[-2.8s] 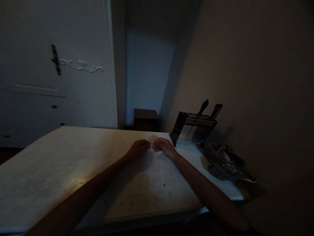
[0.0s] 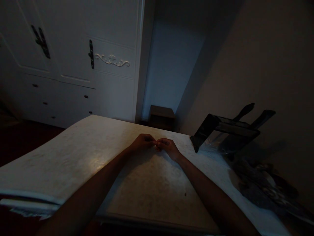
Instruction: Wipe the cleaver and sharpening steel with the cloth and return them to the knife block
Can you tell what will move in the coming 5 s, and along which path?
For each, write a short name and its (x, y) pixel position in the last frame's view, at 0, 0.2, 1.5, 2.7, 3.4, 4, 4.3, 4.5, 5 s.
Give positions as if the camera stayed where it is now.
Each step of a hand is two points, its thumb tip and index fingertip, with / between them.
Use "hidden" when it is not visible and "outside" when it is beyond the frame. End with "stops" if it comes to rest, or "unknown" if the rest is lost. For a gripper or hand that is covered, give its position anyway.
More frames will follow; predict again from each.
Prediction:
left hand: (157, 143)/(154, 144) (157, 143)/(154, 145) (153, 144)/(155, 145) (151, 140)/(151, 142) stops
right hand: (157, 143)/(156, 144) (157, 143)/(156, 145) (155, 147)/(157, 145) (162, 148)/(164, 148) (169, 144)/(169, 144) (204, 136)/(196, 140) (215, 144)/(213, 146) (232, 145)/(229, 144) (254, 142)/(252, 141)

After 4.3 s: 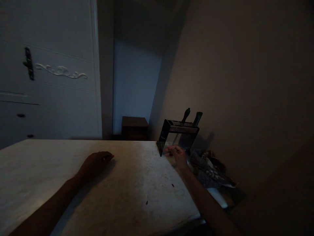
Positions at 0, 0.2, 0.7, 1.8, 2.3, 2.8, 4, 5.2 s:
black and clear knife block: (178, 136) (178, 136) (178, 136) (177, 136) (166, 136) (137, 135) (25, 136) (32, 138)
black-handled cleaver: (192, 130) (192, 130) (192, 130) (191, 131) (179, 131) (149, 131) (37, 129) (39, 130)
right hand: (170, 146)/(170, 148) (182, 144)/(182, 144) (198, 138)/(198, 137) (188, 136)/(187, 137) (178, 140)/(175, 139) (149, 144)/(147, 140) (21, 156)/(42, 143) (73, 166)/(86, 150)

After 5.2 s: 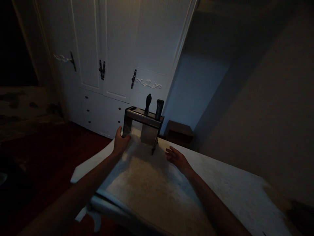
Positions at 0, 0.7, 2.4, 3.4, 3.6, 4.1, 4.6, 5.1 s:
patterned gray cloth: (302, 216) (302, 216) (180, 156) (176, 155) stops
left hand: (130, 135)/(124, 126) (193, 172)/(190, 172) (180, 159)/(178, 147) (205, 174)/(203, 180) (206, 175)/(200, 182) (206, 178)/(201, 185) (211, 183)/(205, 185) (212, 191)/(204, 189)
right hand: (168, 157)/(168, 146) (246, 192)/(234, 187) (185, 149)/(182, 151) (216, 171)/(209, 169) (214, 176)/(208, 175) (210, 181)/(204, 182) (206, 183)/(202, 178) (206, 187)/(201, 182)

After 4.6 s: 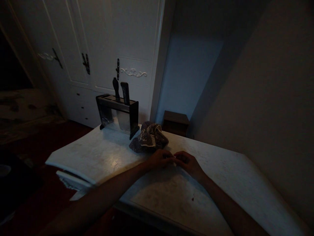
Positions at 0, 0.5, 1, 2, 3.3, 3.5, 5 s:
left hand: (177, 159)/(175, 163) (174, 166)/(173, 166) (174, 165)/(172, 167) (169, 156)/(167, 162) (133, 117)/(132, 117) (121, 96)/(117, 94) unknown
right hand: (174, 160)/(174, 157) (173, 164)/(173, 160) (172, 165)/(171, 162) (179, 155)/(174, 161) (174, 158)/(173, 163) (173, 156)/(172, 158) (171, 158)/(169, 159)

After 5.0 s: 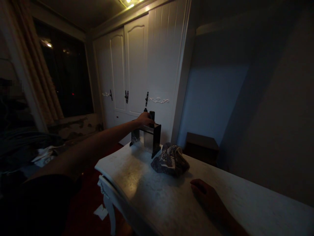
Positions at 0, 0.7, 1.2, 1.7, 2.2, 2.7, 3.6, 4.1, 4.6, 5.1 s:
patterned gray cloth: (170, 160) (170, 160) (170, 160) (170, 160) (181, 169) (187, 177) (184, 174) (186, 174) (185, 177) (183, 179)
black-handled cleaver: hidden (147, 108) (150, 99) (167, 132) (176, 149) (193, 163) (199, 161) (195, 152) stops

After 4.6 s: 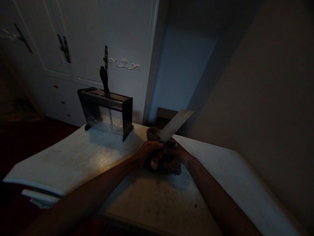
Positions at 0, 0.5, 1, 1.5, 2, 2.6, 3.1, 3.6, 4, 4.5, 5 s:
patterned gray cloth: (166, 160) (165, 164) (173, 166) (178, 163) (190, 150) (186, 159) (190, 161) (194, 155) (196, 155) (178, 148) (191, 152)
black-handled cleaver: (172, 128) (173, 129) (178, 133) (168, 132) (165, 132) (168, 133) (173, 133) (169, 133) (166, 133) (164, 135) (158, 142)
left hand: (163, 144)/(162, 151) (161, 144)/(163, 151) (161, 148)/(163, 155) (165, 150)/(160, 152) (163, 151)/(158, 149) (163, 155)/(162, 153) (164, 156)/(162, 154) (163, 154)/(160, 155) (162, 153)/(160, 153) (160, 153)/(158, 151) (160, 156)/(158, 156)

